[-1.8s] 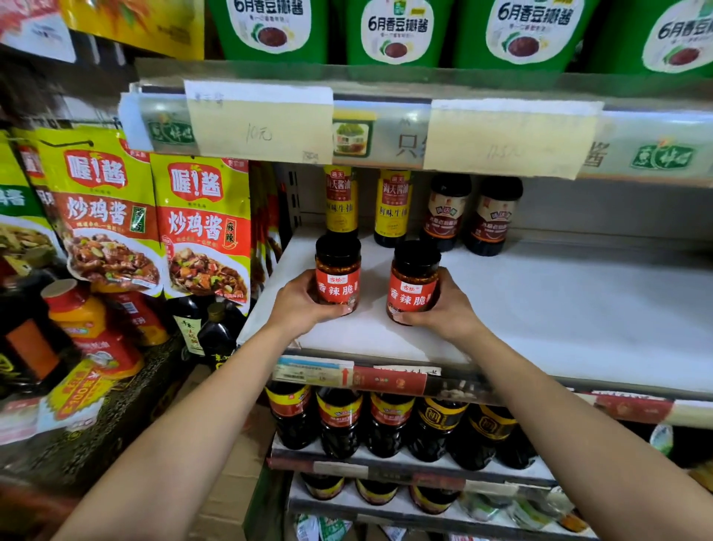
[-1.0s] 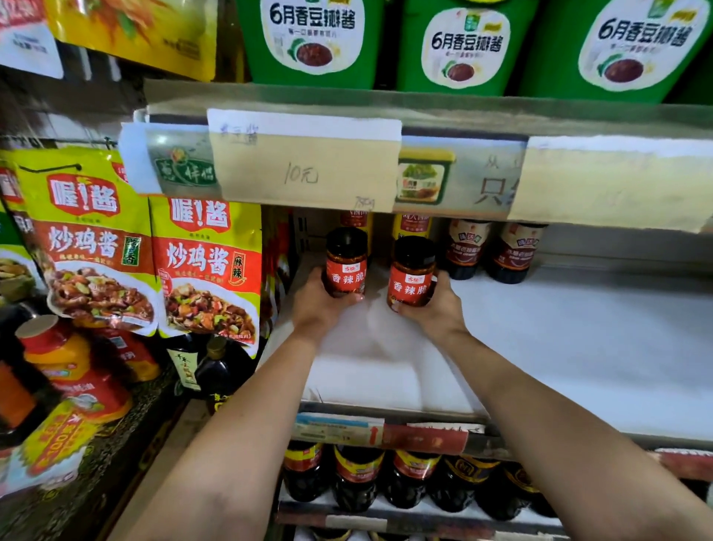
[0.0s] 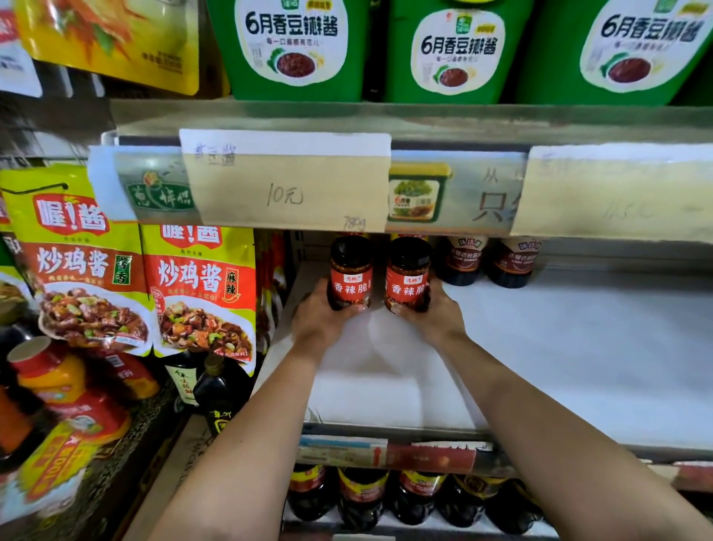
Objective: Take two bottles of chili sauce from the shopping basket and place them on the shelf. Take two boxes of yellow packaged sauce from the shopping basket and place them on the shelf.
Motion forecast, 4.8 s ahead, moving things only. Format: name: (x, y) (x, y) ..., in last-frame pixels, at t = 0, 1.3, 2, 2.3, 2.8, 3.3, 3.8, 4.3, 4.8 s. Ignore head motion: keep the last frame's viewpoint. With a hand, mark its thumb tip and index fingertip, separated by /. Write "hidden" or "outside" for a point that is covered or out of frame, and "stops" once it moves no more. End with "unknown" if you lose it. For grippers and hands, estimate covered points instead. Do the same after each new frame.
right hand: (392, 304)/(420, 273) outside outside outside outside outside outside outside outside

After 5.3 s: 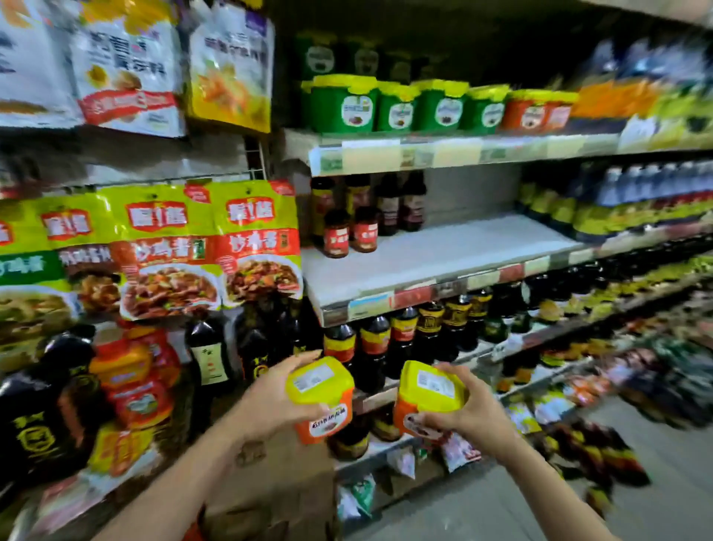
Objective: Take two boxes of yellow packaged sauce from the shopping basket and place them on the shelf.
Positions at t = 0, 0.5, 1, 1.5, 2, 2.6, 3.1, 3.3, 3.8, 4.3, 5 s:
orange sauce tub with yellow lid: (321, 399) (442, 274) (446, 231) (439, 224) (419, 227) (415, 224) (411, 223) (412, 222) (411, 222) (413, 223) hidden
orange sauce tub with yellow lid: (428, 400) (512, 291) (508, 230) (464, 229) (445, 227) (441, 225) (436, 224) (435, 225) (435, 224) (441, 221) hidden
left hand: (335, 421)/(327, 354) (448, 283)/(432, 252) (453, 238)/(435, 215) (440, 234)/(421, 219) (411, 237)/(406, 220) (411, 242)/(390, 217) (408, 241)/(385, 217) (408, 240)/(385, 216) (408, 240)/(384, 217) (409, 256)/(401, 248) outside
right hand: (419, 424)/(431, 372) (504, 308)/(512, 275) (501, 241)/(504, 214) (463, 239)/(459, 217) (444, 236)/(436, 215) (444, 241)/(441, 211) (439, 238)/(435, 210) (439, 239)/(434, 210) (438, 238)/(436, 208) (462, 236)/(460, 228) (406, 393)/(420, 394)

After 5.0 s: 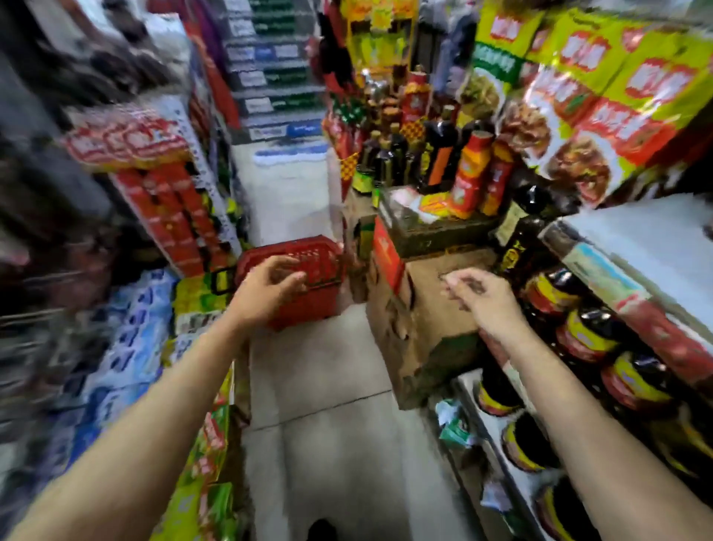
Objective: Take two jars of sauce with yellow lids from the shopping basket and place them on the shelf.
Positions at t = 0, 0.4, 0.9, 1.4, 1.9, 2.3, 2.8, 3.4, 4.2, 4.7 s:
soybean paste jar with yellow lid: hidden hidden (270, 299) (270, 299) (270, 299) (270, 299) (271, 300) (271, 300) (264, 230) (265, 161)
soybean paste jar with yellow lid: hidden (288, 283) (288, 283) (288, 283) (288, 283) (288, 283) (289, 285) (289, 283) (294, 208) (306, 156)
left hand: (301, 277)/(303, 268) (179, 301)/(180, 298) (228, 222)/(229, 223) (232, 221)/(233, 221) (261, 259)/(255, 264) (278, 294)/(263, 298) (283, 293)/(264, 298) (281, 295)/(265, 297) (274, 227)/(257, 227) (273, 160)/(261, 153)
right hand: (450, 281)/(444, 284) (338, 293)/(335, 286) (333, 233)/(332, 231) (305, 215)/(307, 218) (295, 246)/(299, 249) (288, 276)/(294, 274) (284, 281)/(292, 278) (286, 288)/(290, 277) (288, 211)/(300, 203) (298, 158)/(317, 149)

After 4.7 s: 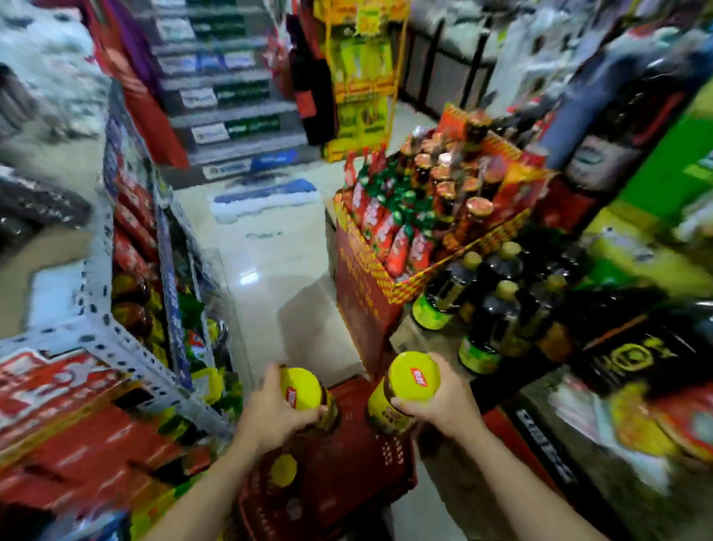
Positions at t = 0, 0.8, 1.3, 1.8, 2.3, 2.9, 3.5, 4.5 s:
soybean paste jar with yellow lid: (306, 398) outside hidden hidden hidden hidden hidden hidden
left hand: (329, 407)/(289, 369) outside unknown

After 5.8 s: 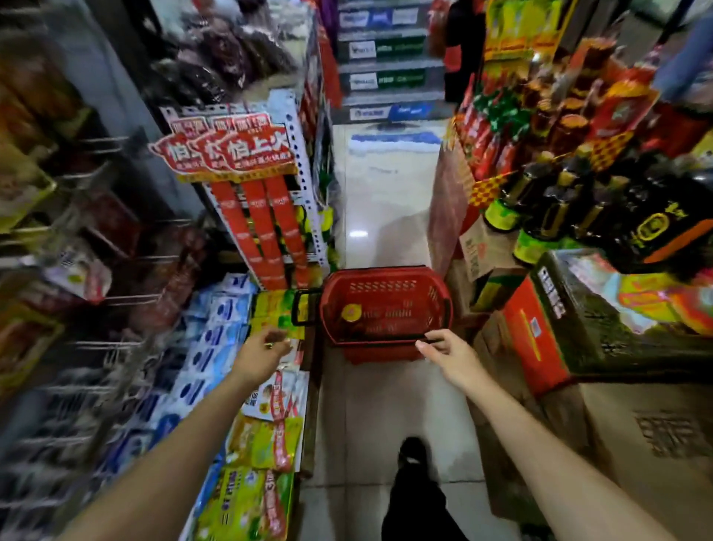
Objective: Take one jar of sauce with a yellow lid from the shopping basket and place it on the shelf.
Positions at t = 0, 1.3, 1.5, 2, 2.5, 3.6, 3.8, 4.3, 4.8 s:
soybean paste jar with yellow lid: (352, 317) (351, 312) (351, 312) (370, 278) (409, 172) hidden hidden hidden hidden
left hand: (288, 342)/(287, 337) (346, 310)/(346, 312) (345, 308)/(346, 312) (367, 272)/(364, 282) (406, 161)/(409, 169) unknown
right hand: (414, 343)/(420, 340) (357, 308)/(355, 306) (353, 307)/(352, 308) (374, 277)/(376, 275) (414, 170)/(424, 169) unknown

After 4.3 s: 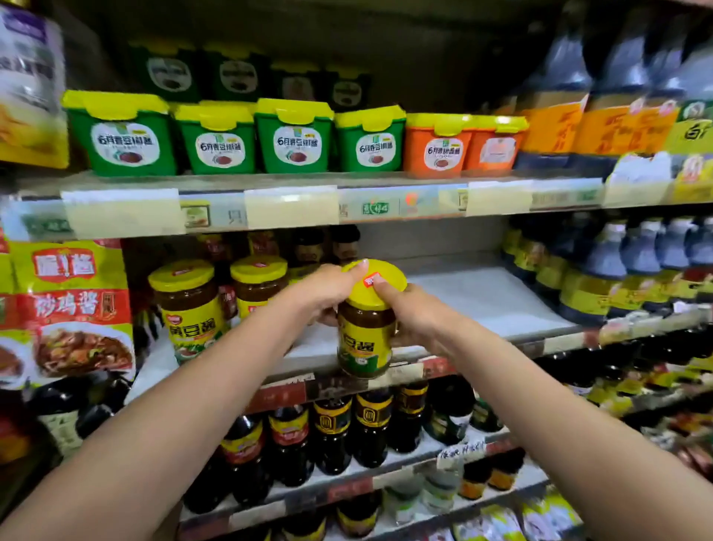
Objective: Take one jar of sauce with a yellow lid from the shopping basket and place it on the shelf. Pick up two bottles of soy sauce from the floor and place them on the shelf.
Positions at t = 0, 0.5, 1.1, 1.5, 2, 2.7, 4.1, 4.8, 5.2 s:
soybean paste jar with yellow lid: (368, 319) (362, 293) (352, 294) (345, 294) (345, 296) (368, 294) hidden hidden hidden
left hand: (368, 258)/(359, 281) (348, 249)/(340, 269) (329, 298)/(322, 292) (355, 340)/(322, 313) (351, 341)/(320, 311) (443, 338)/(417, 326) outside outside outside
right hand: (370, 274)/(370, 291) (351, 255)/(349, 271) (360, 274)/(353, 276) (344, 339)/(349, 298) (348, 339)/(350, 299) (491, 340)/(490, 327) outside outside outside

